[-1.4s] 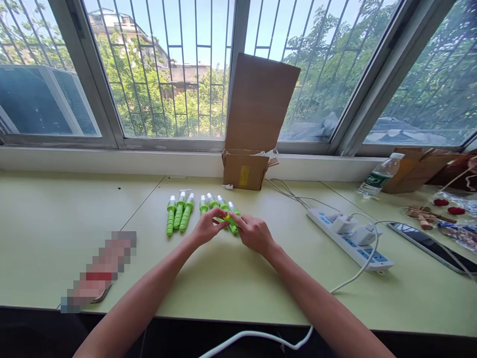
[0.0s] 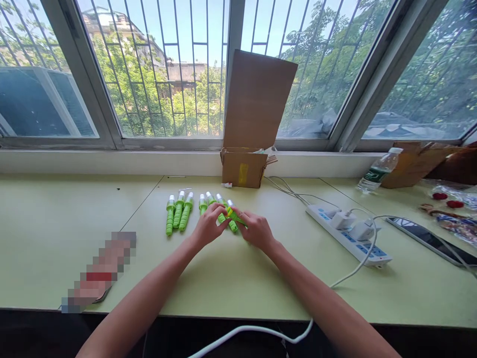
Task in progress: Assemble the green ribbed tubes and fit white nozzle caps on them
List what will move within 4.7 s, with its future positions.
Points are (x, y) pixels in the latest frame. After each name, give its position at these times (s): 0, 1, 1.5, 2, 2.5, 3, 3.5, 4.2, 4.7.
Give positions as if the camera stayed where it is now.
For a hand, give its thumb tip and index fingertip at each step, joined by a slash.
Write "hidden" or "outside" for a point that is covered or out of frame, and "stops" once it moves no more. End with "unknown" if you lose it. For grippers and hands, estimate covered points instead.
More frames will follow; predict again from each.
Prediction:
right hand: (240, 222)/(232, 208) (240, 220)/(239, 202) (238, 221)/(237, 203) (236, 221)/(233, 204) (234, 223)/(233, 204) (235, 221)/(233, 211) (234, 222)/(232, 214) (236, 219)/(232, 220) (238, 217)/(236, 223)

